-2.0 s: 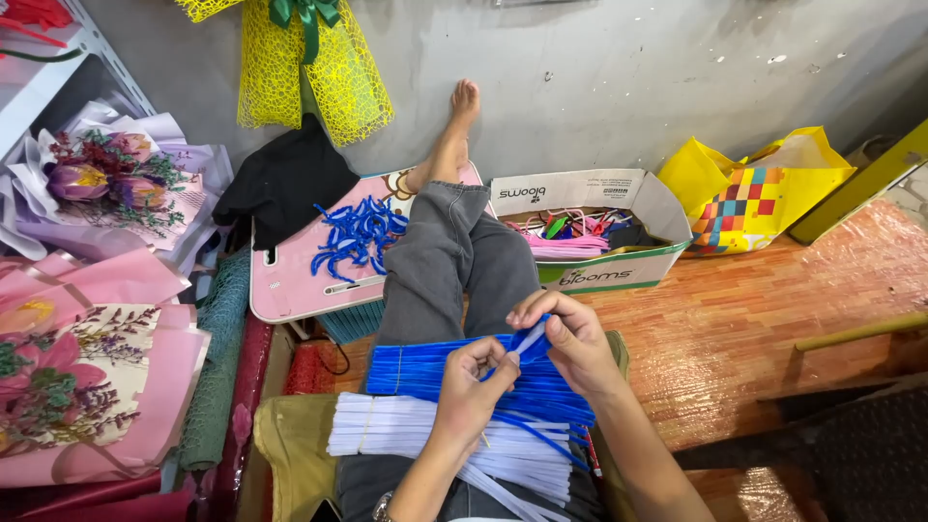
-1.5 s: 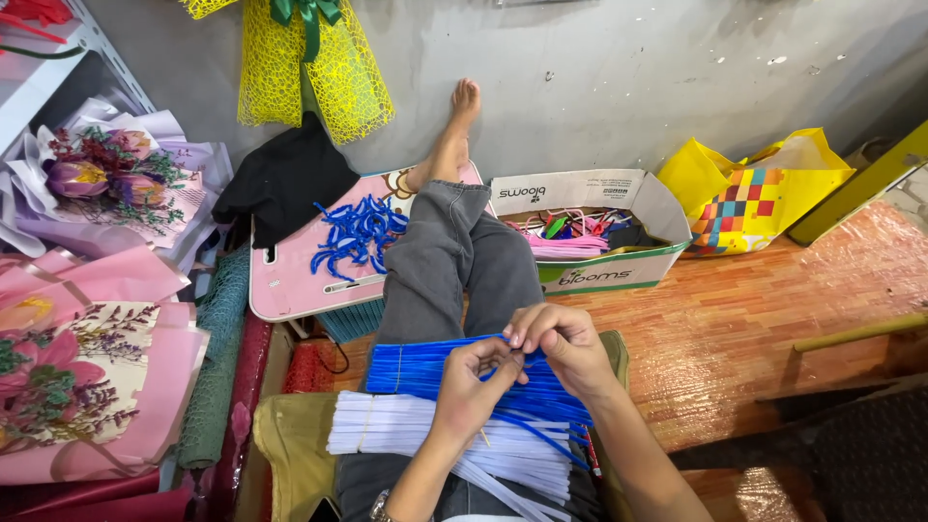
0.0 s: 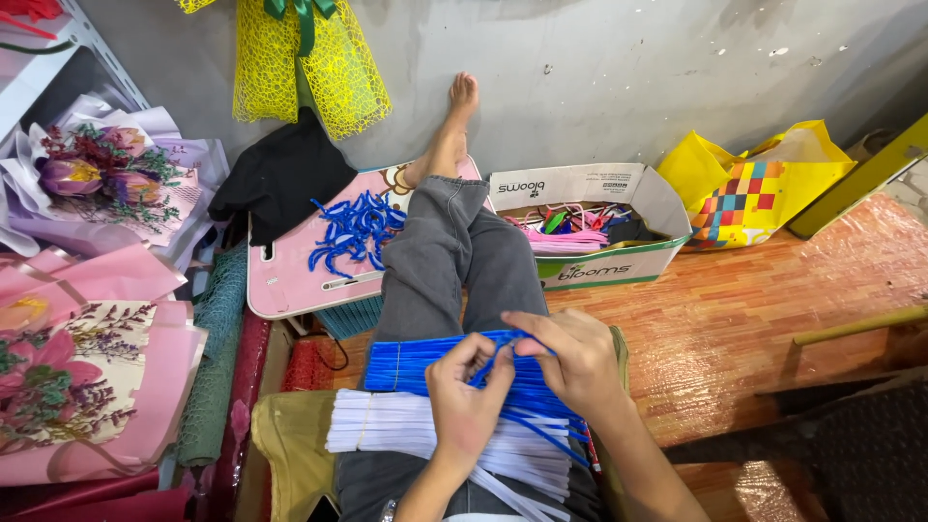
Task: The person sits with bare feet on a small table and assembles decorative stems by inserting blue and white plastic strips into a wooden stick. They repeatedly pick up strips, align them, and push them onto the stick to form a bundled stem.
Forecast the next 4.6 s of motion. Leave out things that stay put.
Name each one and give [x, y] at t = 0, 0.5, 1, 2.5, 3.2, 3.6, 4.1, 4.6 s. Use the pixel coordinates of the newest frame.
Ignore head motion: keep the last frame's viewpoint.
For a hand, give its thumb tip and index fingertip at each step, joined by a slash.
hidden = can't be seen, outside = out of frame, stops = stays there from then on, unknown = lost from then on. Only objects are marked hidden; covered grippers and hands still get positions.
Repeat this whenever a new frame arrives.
blue and white pipe cleaner petal: [496, 355] [508, 349] [485, 344] [481, 316] [423, 302] [324, 252] hidden hidden
left hand: [506, 347]/[491, 377] [528, 362]/[518, 370] [491, 351]/[505, 376] [503, 347]/[492, 310] [463, 320]/[457, 318] [320, 265]/[326, 261] [403, 292]/[416, 280] [442, 348]/[465, 343]
right hand: [516, 346]/[506, 318] [563, 381]/[539, 390] [572, 378]/[516, 341] [496, 328]/[491, 331] [501, 322]/[486, 319] [499, 328]/[483, 329] [488, 375]/[487, 373] [473, 385]/[475, 385]

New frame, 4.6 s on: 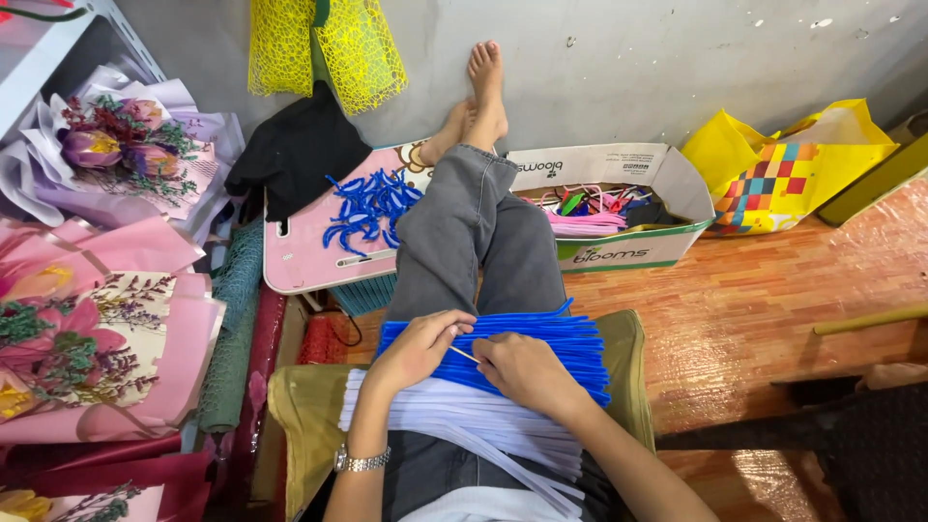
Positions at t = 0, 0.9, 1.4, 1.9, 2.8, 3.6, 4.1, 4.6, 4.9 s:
pair of blue and white pipe cleaners: hidden hidden hidden hidden [470, 355] [553, 306] [562, 307] [475, 353] [472, 353]
left hand: [453, 328]/[476, 323] [448, 320]/[467, 320] [454, 333]/[468, 320] [451, 329]/[468, 318] [447, 335]/[467, 319] [444, 322]/[462, 310] [486, 314]/[497, 277] [424, 296]/[462, 279] [414, 295]/[453, 286]
right hand: [483, 365]/[486, 365] [438, 380]/[441, 386] [457, 387]/[460, 388] [462, 382]/[468, 374] [468, 361]/[472, 354] [552, 305]/[547, 322] [563, 310]/[547, 321] [480, 362]/[460, 378] [481, 366]/[462, 384]

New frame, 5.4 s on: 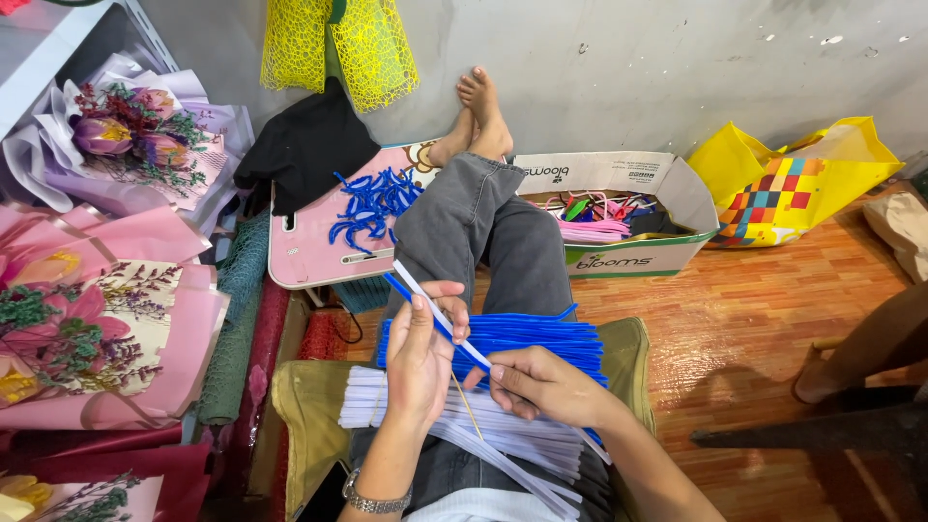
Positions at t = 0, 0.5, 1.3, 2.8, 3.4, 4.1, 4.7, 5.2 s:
pair of blue and white pipe cleaners: [478, 358] [474, 359] [471, 355] [457, 362] [486, 409] [542, 392] [542, 387] [533, 393]
left hand: [418, 293]/[460, 290] [414, 296]/[453, 294] [404, 294]/[428, 308] [358, 294]/[377, 307] [463, 305]/[472, 317] [565, 388]/[577, 342] [561, 382]/[567, 377] [551, 375]/[557, 384]
right hand: [490, 370]/[467, 391] [488, 373]/[467, 396] [475, 374]/[476, 381] [575, 413]/[567, 413] [581, 507]/[570, 498] [550, 353]/[563, 344] [532, 369]/[551, 355] [542, 350]/[533, 344]

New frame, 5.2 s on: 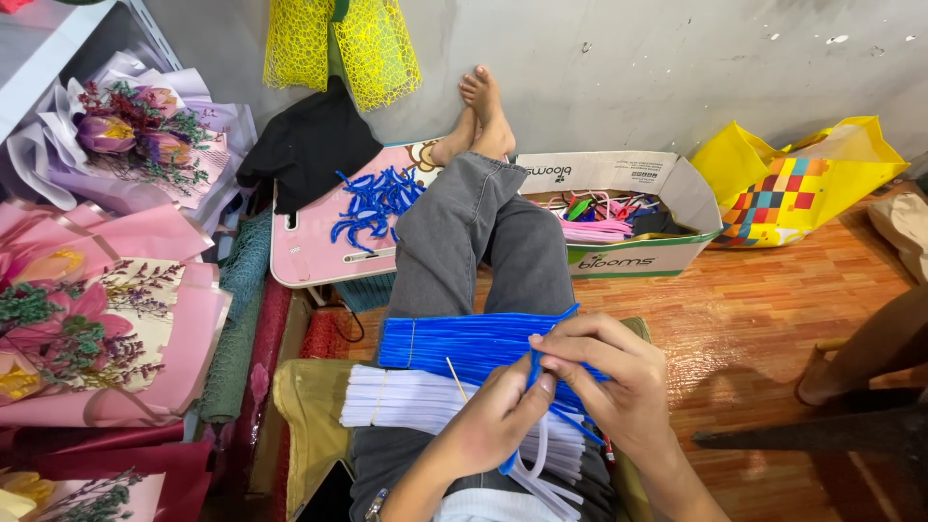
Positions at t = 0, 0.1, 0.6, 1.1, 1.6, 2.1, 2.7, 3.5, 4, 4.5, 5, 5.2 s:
pair of blue and white pipe cleaners: [536, 394] [536, 395] [531, 381] [539, 366] [530, 352] [535, 347] [540, 352] [552, 376] [553, 388] [551, 392] [549, 388] [549, 383]
left hand: [555, 376]/[560, 386] [555, 376]/[557, 392] [548, 377]/[560, 375] [549, 371]/[563, 365] [538, 356]/[542, 369] [541, 358]/[546, 366] [545, 365]/[546, 363] [552, 388]/[544, 388] [558, 397]/[547, 390] [556, 397]/[549, 395] [549, 394]/[542, 391] [551, 394]/[543, 390]
right hand: [546, 351]/[537, 346] [541, 353]/[534, 345] [540, 356]/[547, 355] [551, 338]/[555, 339] [547, 341]/[545, 339] [553, 339]/[551, 341] [554, 345]/[563, 339] [568, 386]/[572, 376] [582, 393]/[573, 393] [575, 400]/[570, 393] [569, 392]/[564, 388] [564, 393]/[567, 382]

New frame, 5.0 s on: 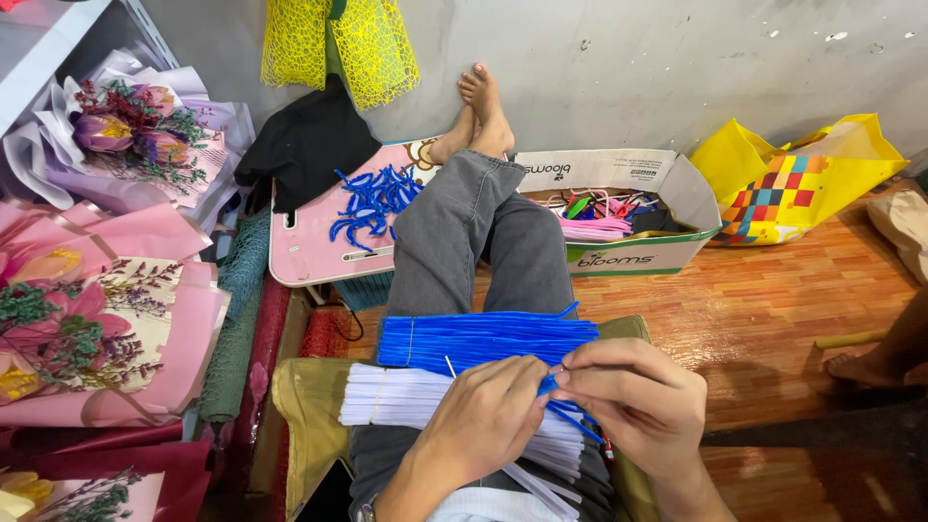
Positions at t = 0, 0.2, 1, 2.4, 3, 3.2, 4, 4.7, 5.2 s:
pair of blue and white pipe cleaners: [547, 386] [547, 381] [544, 375] [422, 369] [406, 374] [406, 374] [423, 369] [429, 371] [433, 370]
left hand: [547, 391]/[540, 389] [549, 391]/[541, 387] [545, 382]/[536, 385] [364, 327]/[398, 343] [337, 336]/[370, 345] [336, 334]/[368, 344] [318, 324]/[349, 336] [325, 322]/[355, 337] [332, 319]/[353, 335]
right hand: [567, 389]/[562, 385] [561, 390]/[564, 379] [552, 371]/[553, 367] [471, 419]/[473, 405] [462, 408]/[458, 392] [458, 413]/[456, 402] [460, 397]/[455, 383] [463, 400]/[470, 398] [467, 397]/[478, 393]

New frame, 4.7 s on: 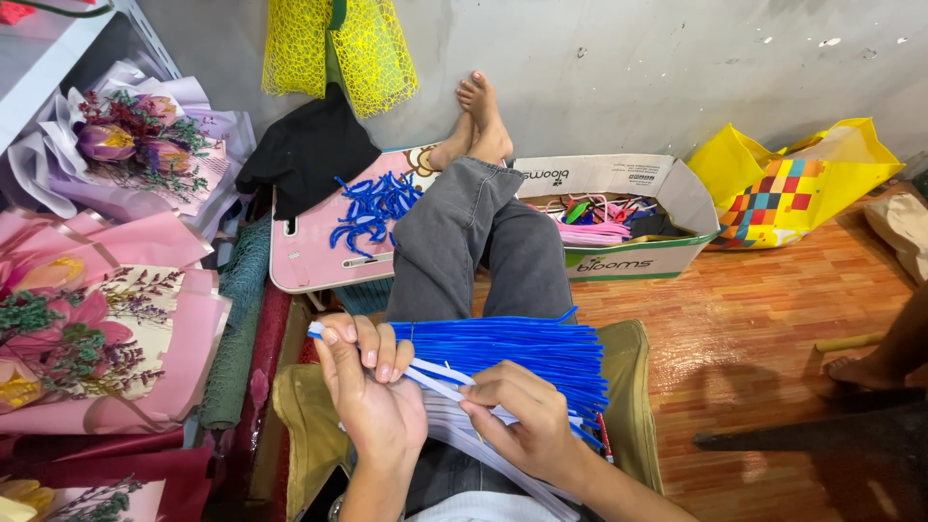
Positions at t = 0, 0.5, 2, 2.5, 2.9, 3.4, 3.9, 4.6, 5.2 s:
pair of blue and white pipe cleaners: [428, 376] [433, 374] [441, 367] [455, 369] [458, 366] [457, 371] [461, 378] [467, 376] [484, 344]
left hand: [325, 327]/[355, 342] [332, 324]/[353, 340] [341, 330]/[371, 343] [378, 361]/[411, 370] [386, 335]/[416, 346] [440, 307]/[470, 290] [450, 311]/[482, 300] [454, 310]/[487, 309] [473, 324]/[517, 315]
right hand: [462, 404]/[469, 402] [466, 400]/[477, 397] [489, 378]/[497, 385] [473, 379]/[457, 379] [485, 371]/[481, 393] [482, 391]/[461, 387] [472, 392]/[461, 390] [477, 387]/[466, 388] [479, 370]/[488, 368]

